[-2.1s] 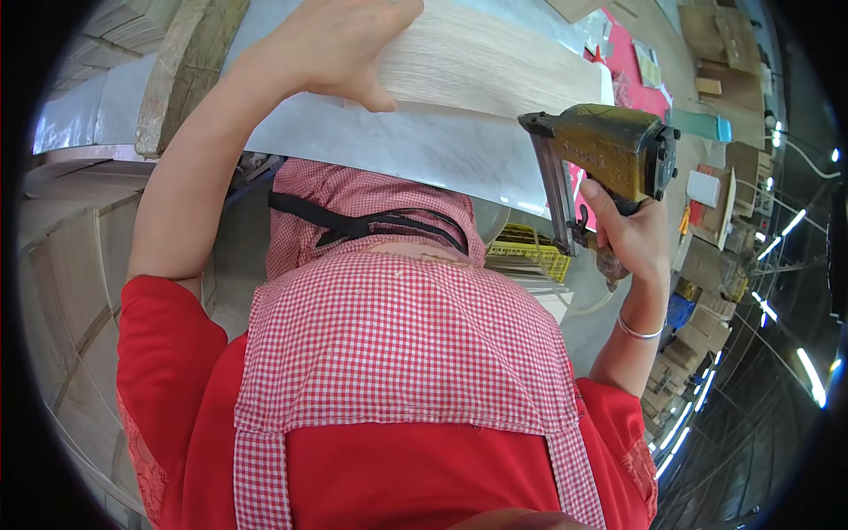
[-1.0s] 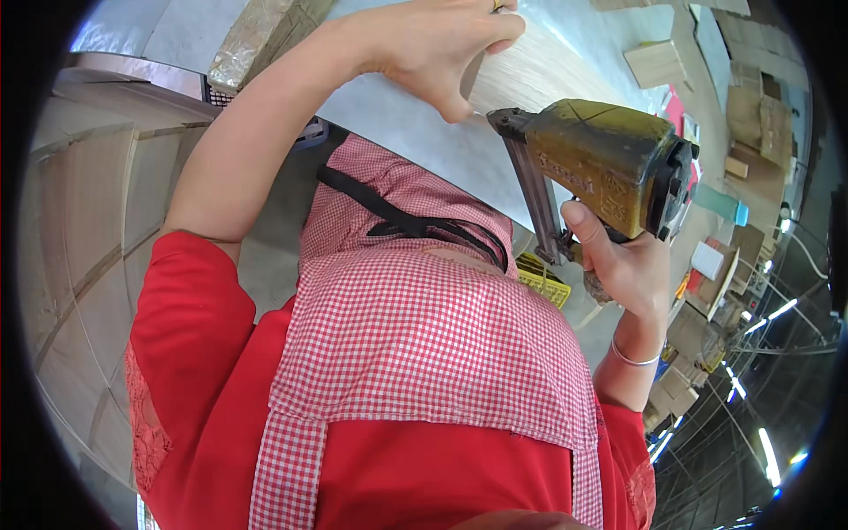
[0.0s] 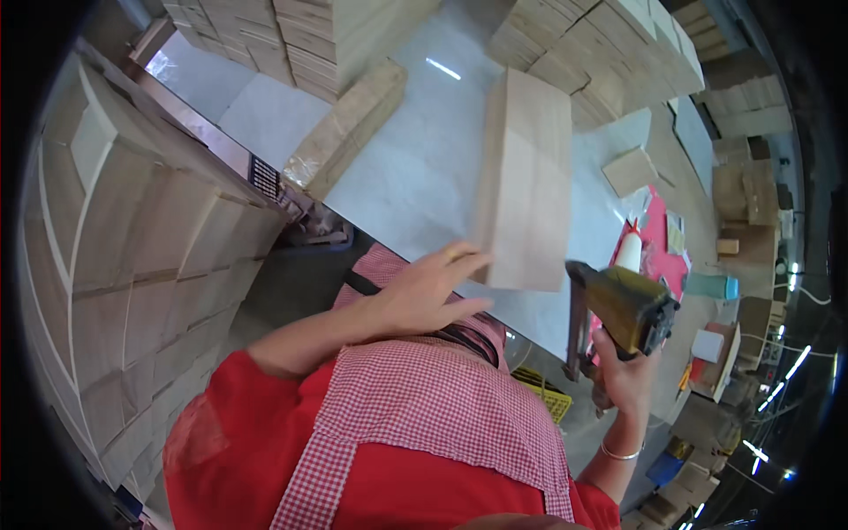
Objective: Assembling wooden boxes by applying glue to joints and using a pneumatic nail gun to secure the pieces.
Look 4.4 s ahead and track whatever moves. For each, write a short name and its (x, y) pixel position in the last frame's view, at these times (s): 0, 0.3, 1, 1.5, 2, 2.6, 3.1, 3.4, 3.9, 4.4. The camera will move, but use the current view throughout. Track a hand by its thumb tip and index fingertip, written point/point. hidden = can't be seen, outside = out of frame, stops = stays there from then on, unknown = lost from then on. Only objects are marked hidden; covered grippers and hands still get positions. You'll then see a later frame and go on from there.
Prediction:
yellow pneumatic nail gun: (617, 315) (617, 346) (599, 343) (601, 335) (602, 338) (645, 335) (627, 350) (623, 353) (615, 342) (612, 338)
assembled wooden box: (527, 183) (532, 185) (527, 214) (530, 219) (530, 220) (516, 225) (516, 227) (517, 229) (539, 243) (538, 244)
left hand: (479, 291)/(476, 236) (511, 82)/(501, 70) (511, 76)/(503, 67) (512, 76)/(503, 69) (513, 76)/(506, 67) (453, 211)/(428, 180) (522, 248)/(544, 212) (524, 254)/(550, 212) (514, 276)/(542, 228) (501, 269)/(529, 221)
right hand: (596, 333)/(611, 319) (596, 365)/(613, 350) (576, 357)/(591, 341) (583, 350)/(593, 335) (581, 352)/(587, 346) (622, 345)/(629, 345) (606, 362)/(611, 362) (605, 360)/(603, 365) (597, 352)/(602, 348) (589, 348)/(593, 347)

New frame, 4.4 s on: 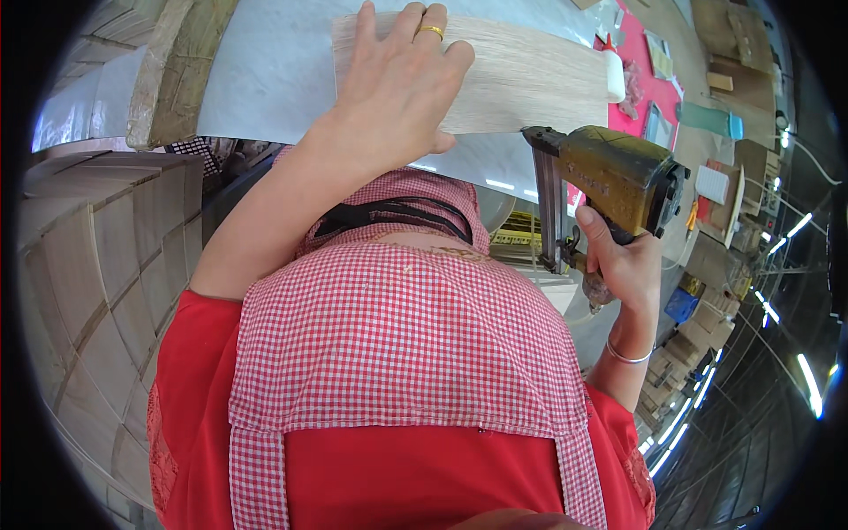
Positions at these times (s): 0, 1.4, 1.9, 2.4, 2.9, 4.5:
yellow pneumatic nail gun: (610, 189) (501, 188) (452, 95) (446, 95) (674, 128) hidden
assembled wooden box: (477, 77) (447, 68) (415, 50) (410, 57) (442, 56) hidden
left hand: (437, 121)/(454, 51) (393, 134)/(379, 18) (402, 140)/(351, 13) (400, 145)/(350, 16) (388, 130)/(324, 11) (186, 363)/(49, 291)
right hand: (581, 205)/(586, 202) (489, 231)/(513, 196) (464, 146)/(492, 130) (461, 141)/(493, 128) (645, 145)/(653, 142) (362, 226)/(302, 113)

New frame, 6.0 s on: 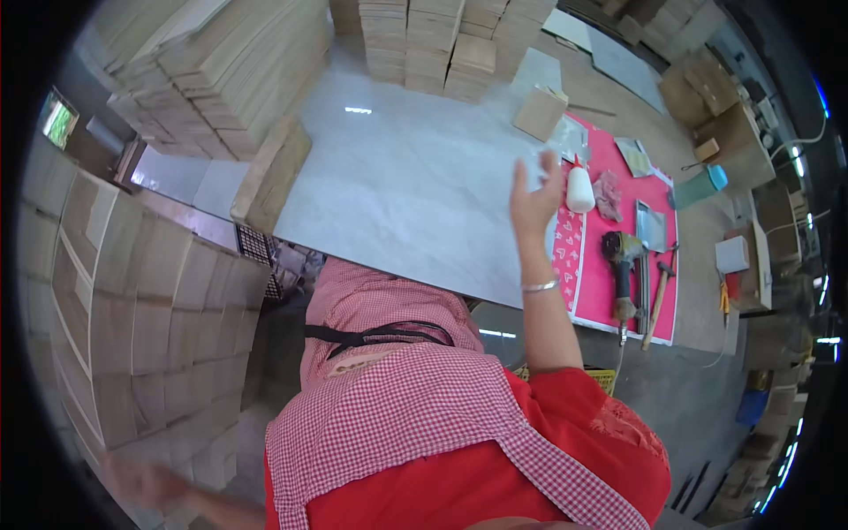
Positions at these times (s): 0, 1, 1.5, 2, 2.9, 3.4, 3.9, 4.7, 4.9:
long wooden side plank: hidden outside outside (329, 200) (331, 203) (329, 203) (363, 200) stops
small square wooden end piece: (541, 113) (556, 119) (587, 180) (529, 231) (498, 238) (476, 236) (452, 228) stops
left hand: (125, 424)/(113, 408) (252, 1)/outside outside (316, 167)/(302, 153) (471, 267)/(477, 237) (407, 252)/(425, 197) (430, 253)/(455, 191) unknown
right hand: (511, 164)/(542, 150) (540, 123)/(592, 130) (555, 184)/(607, 180) (519, 240)/(533, 205) (476, 251)/(508, 228) (457, 267)/(490, 214) (438, 262)/(456, 203) stops

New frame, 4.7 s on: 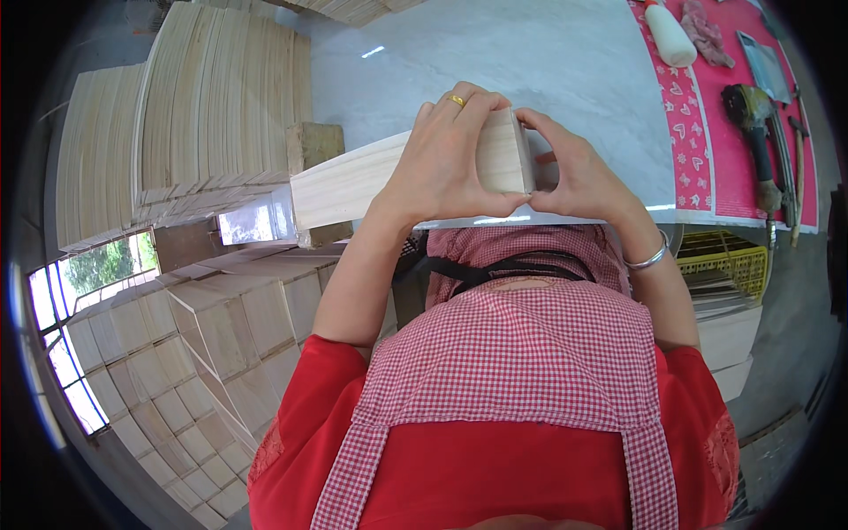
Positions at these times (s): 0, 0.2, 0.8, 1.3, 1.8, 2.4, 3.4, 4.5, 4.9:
small square wooden end piece: (525, 152) (525, 152) (528, 154) (524, 150) (523, 152) (524, 148) (512, 165) (525, 160) (527, 160)
right hand: (532, 196)/(518, 112) (532, 195)/(519, 111) (528, 198)/(522, 111) (546, 229)/(548, 138) (546, 252)/(534, 186) (543, 251)/(535, 184) (694, 53)/(697, 48) (511, 121)/(497, 131) (520, 119)/(508, 121)

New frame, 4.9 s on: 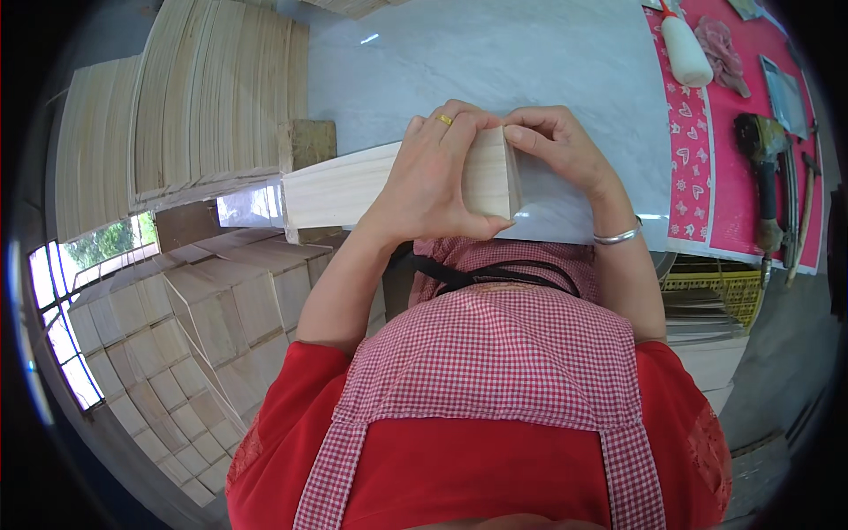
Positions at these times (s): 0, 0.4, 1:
yellow pneumatic nail gun: (765, 159) (765, 159) (787, 143)
long wooden side plank: (395, 183) (391, 183) (396, 163)
left hand: (496, 214)/(496, 126) (501, 205)/(497, 120) (520, 189)/(509, 104)
right hand: (509, 132)/(497, 131) (752, 179)/(780, 172) (777, 165)/(786, 165)

